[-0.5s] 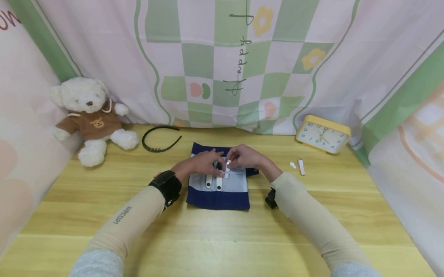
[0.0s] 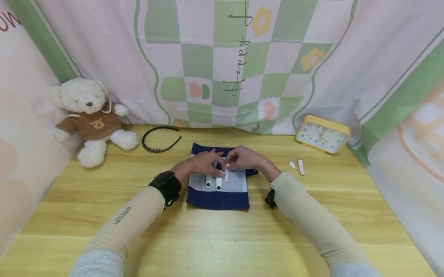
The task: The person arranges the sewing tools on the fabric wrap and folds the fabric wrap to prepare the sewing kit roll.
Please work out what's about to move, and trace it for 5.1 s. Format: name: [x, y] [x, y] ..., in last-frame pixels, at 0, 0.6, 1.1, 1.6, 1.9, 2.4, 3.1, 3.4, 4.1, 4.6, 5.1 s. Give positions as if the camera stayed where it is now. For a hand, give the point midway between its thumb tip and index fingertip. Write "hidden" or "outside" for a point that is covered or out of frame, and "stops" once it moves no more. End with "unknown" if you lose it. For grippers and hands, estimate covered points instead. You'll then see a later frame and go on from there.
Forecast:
small white needle threader: [292, 165] [292, 165] hidden hidden hidden [290, 164] [288, 163] [288, 164] [280, 161] [269, 156] [253, 154]
right hand: [235, 167] [243, 159] [266, 155] [286, 157] [293, 158] [298, 163] [296, 164] [296, 162] [287, 158] [278, 154] [264, 154]

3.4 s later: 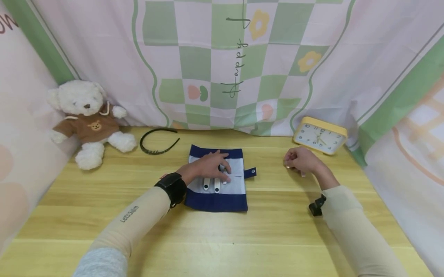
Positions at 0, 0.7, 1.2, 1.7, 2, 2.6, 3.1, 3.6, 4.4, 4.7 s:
small white needle threader: [287, 165] [278, 162] [267, 157] [252, 156] [243, 160] [235, 162] [233, 164] [231, 167] stops
right hand: [294, 164] [286, 159] [276, 156] [262, 155] [254, 158] [246, 160] [242, 163] [241, 166] [240, 169] [241, 170]

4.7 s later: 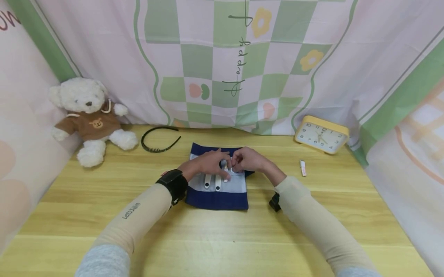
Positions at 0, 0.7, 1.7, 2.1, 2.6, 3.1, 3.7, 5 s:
pink and white clip: [303, 168] [303, 168] [303, 168] [303, 168] [304, 168] [304, 167] [299, 164] [273, 155]
left hand: [240, 174] [242, 167] [245, 166] [246, 168] [245, 173] [246, 174] unknown
right hand: [242, 169] [258, 158] [303, 156] [309, 160] [310, 164] [311, 164] [306, 159] [282, 151]

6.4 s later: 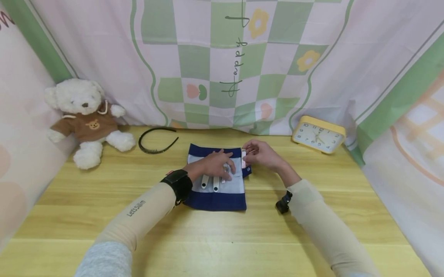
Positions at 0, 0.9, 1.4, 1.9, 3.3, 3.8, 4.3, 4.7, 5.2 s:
pink and white clip: [243, 158] [239, 164] [237, 163] [238, 165] [237, 174] stops
left hand: [242, 177] [242, 177] [241, 177] [241, 177] [241, 177] [241, 177] [240, 165] [222, 151] [204, 144]
right hand: [253, 153] [248, 159] [248, 158] [248, 160] [246, 168] [246, 170] [250, 161] [261, 165] [260, 186]

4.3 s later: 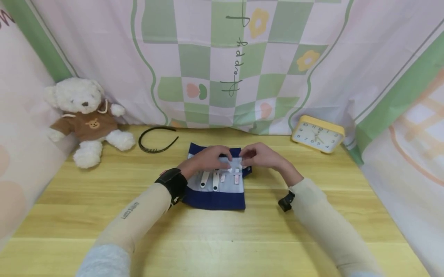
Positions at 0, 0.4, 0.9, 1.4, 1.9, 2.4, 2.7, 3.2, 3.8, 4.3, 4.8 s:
navy and gray fabric wrap: [214, 177] [214, 177] [215, 177] [215, 178] [214, 178] [215, 177] [217, 176] [217, 174] [218, 172] [217, 170] [215, 167]
pink and white clip: [223, 175] [223, 175] [223, 175] [223, 175] [223, 175] [223, 173] [224, 171] [224, 168] [224, 164] [222, 161] [219, 159]
small white needle threader: [230, 169] [230, 169] [230, 169] [230, 169] [230, 169] [229, 168] [228, 166] [227, 162] [224, 159] [220, 156] [216, 154]
pink and white clip: [237, 176] [237, 176] [237, 176] [237, 176] [237, 176] [237, 174] [236, 170] [236, 165] [234, 159] [230, 153] [225, 150]
left hand: [240, 164] [222, 150] [204, 144] [201, 143] [202, 144] [198, 146] [194, 149] [192, 155] [187, 160] [186, 168] [189, 163]
right hand: [249, 160] [261, 165] [260, 185] [255, 203] [254, 207] [257, 203] [260, 197] [264, 186] [267, 174] [266, 162] [262, 156]

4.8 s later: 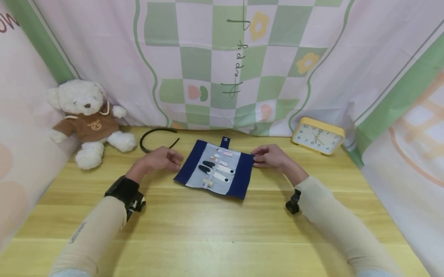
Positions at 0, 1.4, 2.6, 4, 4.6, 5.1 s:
small white needle threader: [217, 155] [208, 155] [207, 155] [208, 161] stops
pink and white clip: [225, 152] [214, 149] [214, 150] [216, 155] stops
left hand: [190, 164] [190, 159] [199, 190] [206, 173] [218, 180] [217, 179]
right hand: [262, 157] [253, 149] [246, 184] [247, 173] [245, 170] [232, 182]

